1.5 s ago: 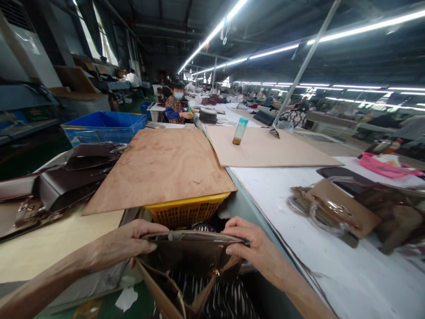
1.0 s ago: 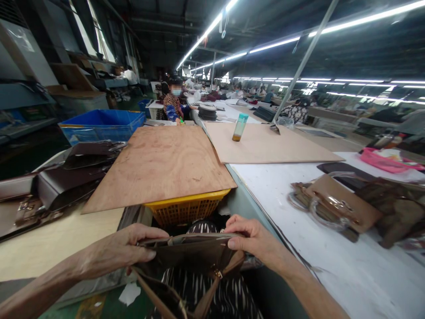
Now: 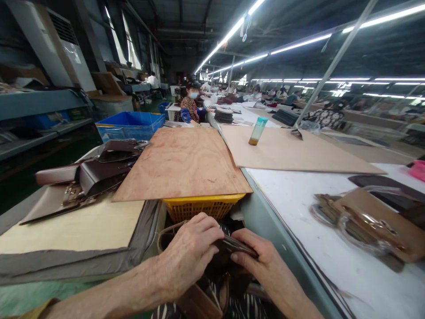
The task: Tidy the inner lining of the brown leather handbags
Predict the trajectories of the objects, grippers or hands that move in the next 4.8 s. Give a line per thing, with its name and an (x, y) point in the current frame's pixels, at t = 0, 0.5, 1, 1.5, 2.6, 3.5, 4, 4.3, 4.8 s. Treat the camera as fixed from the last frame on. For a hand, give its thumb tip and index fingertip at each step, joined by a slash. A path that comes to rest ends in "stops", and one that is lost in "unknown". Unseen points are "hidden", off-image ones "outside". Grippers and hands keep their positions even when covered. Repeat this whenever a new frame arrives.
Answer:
brown leather handbag with fabric lining: (207, 276) (211, 274) (213, 275) (211, 278) (210, 277) (212, 268) (209, 260) (208, 254) (210, 256)
left hand: (215, 245)/(224, 248) (215, 242)/(220, 252) (217, 245)/(232, 252) (225, 247)/(230, 258) (219, 242)/(221, 252) (213, 229)/(213, 241) (209, 225)/(209, 229) (209, 221)/(210, 226) (209, 220)/(213, 227)
right hand: (236, 256)/(230, 253) (233, 249)/(230, 248) (231, 247)/(228, 243) (233, 247)/(226, 243) (241, 242)/(237, 228) (237, 234)/(235, 247) (237, 228)/(236, 244) stops

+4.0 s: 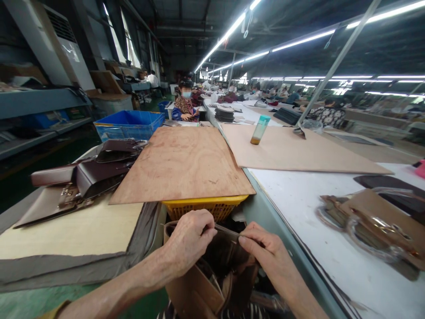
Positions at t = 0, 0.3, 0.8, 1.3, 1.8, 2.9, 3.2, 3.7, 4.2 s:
brown leather handbag with fabric lining: (211, 273) (210, 265) (213, 268) (212, 273) (210, 282) (218, 284) (219, 286) stops
left hand: (211, 232)/(211, 237) (211, 228)/(212, 233) (211, 227)/(215, 234) (212, 231)/(215, 238) (213, 242)/(217, 234) (215, 243)/(216, 240) (216, 241)/(213, 241) (217, 239)/(217, 241) (219, 241)/(218, 248)
right hand: (241, 237)/(240, 254) (242, 235)/(240, 251) (244, 237)/(243, 253) (241, 238)/(240, 248) (232, 236)/(226, 244) (244, 243)/(241, 252) (245, 244)/(242, 254) (244, 246)/(244, 258) (231, 242)/(230, 252)

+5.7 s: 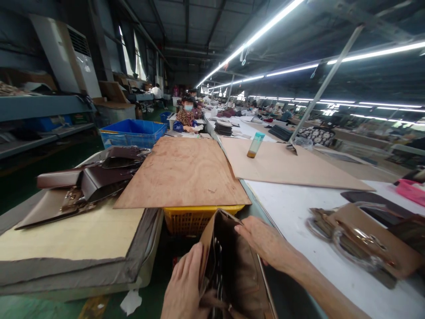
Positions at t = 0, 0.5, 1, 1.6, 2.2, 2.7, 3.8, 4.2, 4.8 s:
brown leather handbag with fabric lining: (229, 270) (226, 289) (217, 292) (210, 284) (213, 280) (212, 281) (213, 287) (208, 288) (210, 288)
left hand: (199, 287)/(202, 245) (182, 310)/(193, 298) (180, 291)/(193, 238) (206, 246)/(226, 241) (216, 242)/(227, 242) (220, 242)/(224, 245) (225, 237)/(226, 247) (219, 237)/(225, 236) (211, 245)/(210, 253)

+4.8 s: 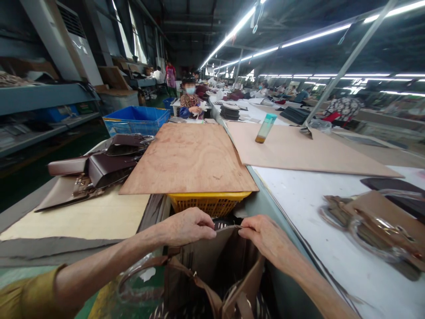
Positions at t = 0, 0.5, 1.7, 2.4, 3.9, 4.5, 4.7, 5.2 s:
brown leather handbag with fabric lining: (212, 276) (228, 274) (226, 281) (225, 282) (225, 284) (226, 287) (227, 283) (226, 282)
left hand: (214, 235)/(213, 242) (185, 224)/(199, 214) (208, 236)/(211, 242) (211, 239)/(209, 247) (209, 234)/(205, 239) (211, 239)/(208, 244) (202, 241)/(206, 226) (195, 249)/(207, 236)
right hand: (244, 233)/(252, 243) (253, 239)/(261, 253) (253, 254)/(255, 268) (243, 249)/(245, 261) (241, 243)/(244, 258) (228, 241)/(224, 246) (233, 243)/(234, 258) (240, 247)/(249, 265)

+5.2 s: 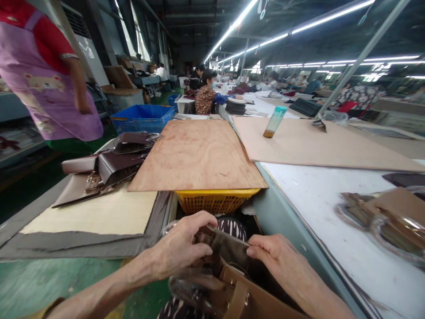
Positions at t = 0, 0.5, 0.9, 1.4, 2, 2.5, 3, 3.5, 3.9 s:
brown leather handbag with fabric lining: (238, 284) (234, 287) (234, 292) (235, 294) (232, 289) (231, 296) (230, 298) (222, 296) (222, 300)
left hand: (204, 248)/(216, 235) (213, 242)/(218, 249) (216, 244)/(213, 252) (211, 242)/(212, 249) (211, 249)/(218, 246) (216, 249)/(220, 255) (217, 254)/(222, 262) (202, 266)/(214, 262) (211, 254)/(215, 265)
right hand: (251, 247)/(262, 267) (249, 251)/(252, 264) (247, 246)/(247, 258) (238, 246)/(234, 252) (227, 245)/(228, 259) (228, 252)/(227, 265) (225, 256)/(232, 275) (226, 251)/(232, 272) (225, 255)/(228, 275)

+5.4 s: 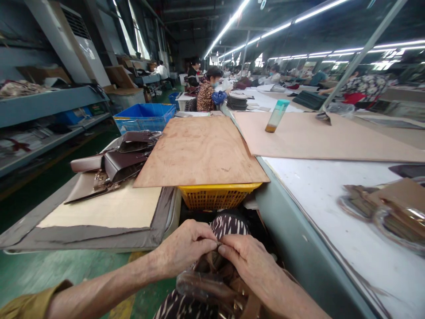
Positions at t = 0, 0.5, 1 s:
brown leather handbag with fabric lining: (221, 285) (241, 289) (239, 293)
left hand: (214, 246)/(215, 262) (215, 255)/(222, 262) (232, 258)/(230, 265)
right hand: (222, 247)/(223, 263) (250, 270)/(243, 264) (238, 254)/(237, 262)

